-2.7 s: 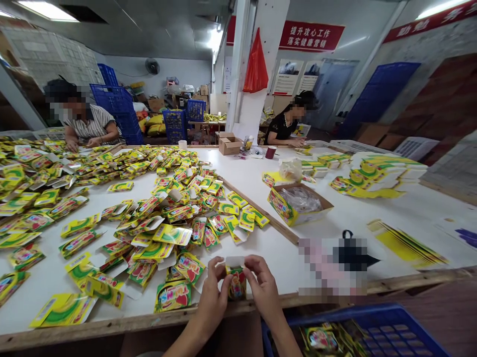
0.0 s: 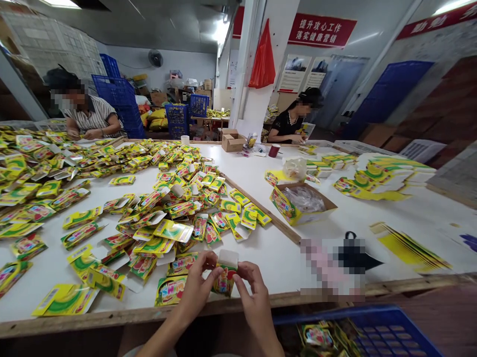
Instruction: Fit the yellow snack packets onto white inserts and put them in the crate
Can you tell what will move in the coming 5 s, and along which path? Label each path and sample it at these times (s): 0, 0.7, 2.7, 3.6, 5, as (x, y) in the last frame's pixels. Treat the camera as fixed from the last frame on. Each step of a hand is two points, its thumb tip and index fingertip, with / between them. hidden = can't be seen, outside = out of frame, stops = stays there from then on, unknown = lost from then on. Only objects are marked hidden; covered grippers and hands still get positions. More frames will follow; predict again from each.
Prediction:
yellow snack packet: (212, 233) (212, 233) (212, 233) (225, 244) (203, 300)
left hand: (220, 265)/(218, 261) (219, 264)/(221, 257) (221, 276)/(226, 272) (213, 271)/(213, 257) (197, 263)/(222, 285)
right hand: (237, 274)/(237, 266) (231, 264)/(226, 260) (276, 286)/(272, 281) (247, 248)/(240, 244) (209, 277)/(207, 261)

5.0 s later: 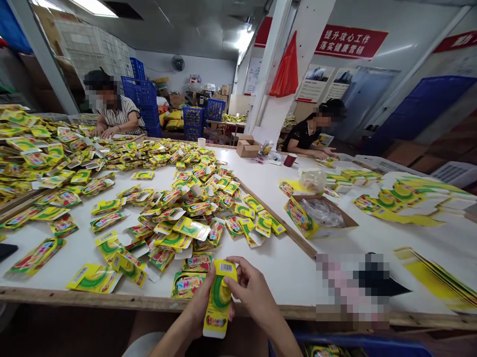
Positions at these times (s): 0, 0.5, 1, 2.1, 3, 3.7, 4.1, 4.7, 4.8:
yellow snack packet: (220, 298) (214, 296) (223, 291) (241, 282) (242, 282) (244, 282) hidden hidden hidden
yellow snack packet: (263, 224) (263, 224) (263, 224) (263, 224) (263, 224) (263, 224) (263, 224) (269, 232) (261, 255)
left hand: (215, 262)/(238, 288) (209, 259)/(231, 287) (215, 256)/(236, 270) (241, 273)/(243, 264) (242, 266)/(243, 264) (242, 273)/(242, 263) (244, 275)/(244, 270) (238, 274)/(236, 260) (237, 275)/(231, 256)
right hand: (227, 277)/(225, 261) (221, 277)/(220, 262) (240, 275)/(236, 260) (248, 265)/(246, 266) (248, 266)/(246, 265) (250, 269)/(249, 270) (316, 302)/(310, 300) (271, 242)/(270, 228) (270, 249)/(266, 236)

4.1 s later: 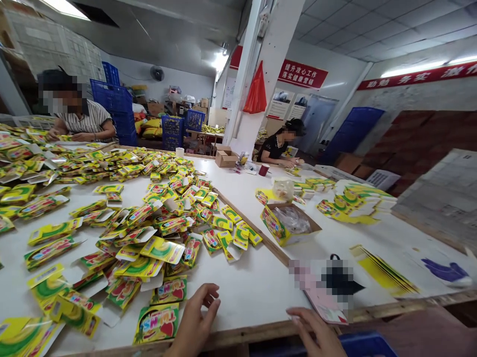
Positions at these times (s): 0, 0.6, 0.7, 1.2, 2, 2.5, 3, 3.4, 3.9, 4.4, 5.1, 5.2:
yellow snack packet: (241, 236) (244, 245) (236, 272) (222, 306) (222, 309) (223, 307) (222, 310) hidden hidden hidden hidden hidden
yellow snack packet: hidden hidden (241, 244) (241, 244) (241, 244) (241, 244) (241, 244) (241, 244) (240, 256) (211, 302) (208, 309) (209, 311)
left hand: (220, 298)/(220, 291) (213, 297)/(211, 280) (212, 299)/(207, 276) (215, 300)/(216, 282) (220, 293)/(224, 289) (224, 283)/(226, 285) (220, 297)/(226, 287) (219, 298)/(223, 291) (216, 302)/(213, 276) (214, 296)/(212, 279) (204, 292)/(203, 275) (208, 293)/(210, 284)
right hand: (291, 315)/(285, 313) (246, 256)/(245, 241) (245, 264)/(241, 250) (227, 292)/(228, 283) (226, 291)/(223, 286) (228, 283)/(227, 285) (232, 290)/(228, 292) (277, 300)/(272, 288) (230, 272)/(235, 255) (223, 298)/(224, 287) (217, 284)/(216, 274) (216, 289)/(212, 286)

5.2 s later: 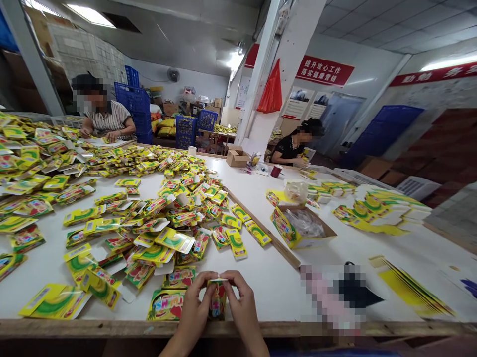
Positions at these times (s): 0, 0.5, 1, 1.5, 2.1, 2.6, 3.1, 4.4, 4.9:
yellow snack packet: (236, 243) (236, 243) (236, 243) (236, 243) (242, 256) (218, 291) (218, 295) (220, 298) (225, 302)
left hand: (216, 284)/(218, 277) (217, 279)/(217, 275) (217, 284)/(219, 286) (217, 288)/(218, 283) (215, 293)/(215, 273) (212, 287)/(206, 267) (216, 286)/(217, 274) (220, 274)/(223, 278) (219, 286)/(222, 281)
right hand: (224, 282)/(220, 278) (223, 277)/(221, 278) (223, 285)/(220, 284) (285, 310)/(286, 313) (244, 260)/(249, 253) (228, 282)/(229, 274) (226, 286)/(227, 272) (225, 272)/(224, 278) (237, 286)/(232, 287)

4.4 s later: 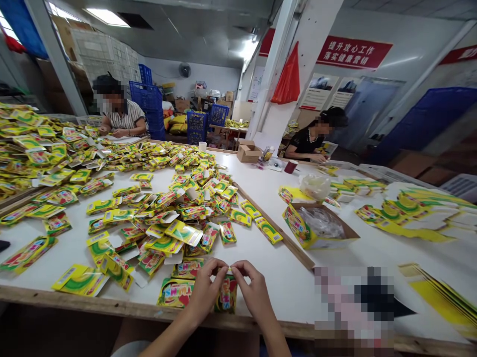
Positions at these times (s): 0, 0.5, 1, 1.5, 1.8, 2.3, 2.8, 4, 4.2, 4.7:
yellow snack packet: (269, 231) (269, 231) (269, 231) (266, 228) (266, 228) (225, 276) (222, 288) (220, 290) (273, 314) hidden
left hand: (227, 268)/(230, 272) (226, 279)/(229, 275) (225, 280)/(227, 277) (227, 284)/(229, 285) (229, 284)/(230, 286) (221, 277)/(218, 256) (221, 274)/(222, 268) (220, 281)/(224, 279) (217, 280)/(218, 265) (219, 282)/(223, 281)
right hand: (232, 267)/(231, 272) (244, 281)/(239, 281) (314, 329)/(318, 337) (266, 238)/(267, 231) (266, 238)/(271, 231) (231, 282)/(233, 268) (229, 270)/(227, 269) (228, 276)/(225, 279) (276, 299)/(273, 300) (227, 234)/(231, 231)

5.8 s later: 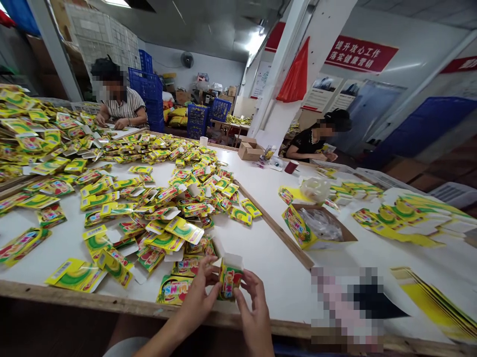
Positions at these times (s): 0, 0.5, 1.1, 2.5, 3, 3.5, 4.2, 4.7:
yellow snack packet: (230, 280) (234, 291) (235, 294) (231, 296) hidden hidden hidden hidden
yellow snack packet: hidden hidden hidden (221, 227) (221, 227) (223, 227) (222, 289) (226, 292)
left hand: (221, 282)/(216, 259) (228, 288)/(230, 265) (231, 284)/(231, 265) (233, 282)/(238, 282) (230, 284)/(232, 277) (219, 275)/(221, 269) (222, 277)/(220, 270) (224, 274)/(225, 265)
right hand: (238, 288)/(242, 273) (248, 289)/(247, 276) (246, 288)/(244, 280) (238, 282)/(235, 280) (298, 304)/(297, 298) (219, 234)/(227, 222) (235, 278)/(233, 269) (237, 275)/(234, 266)

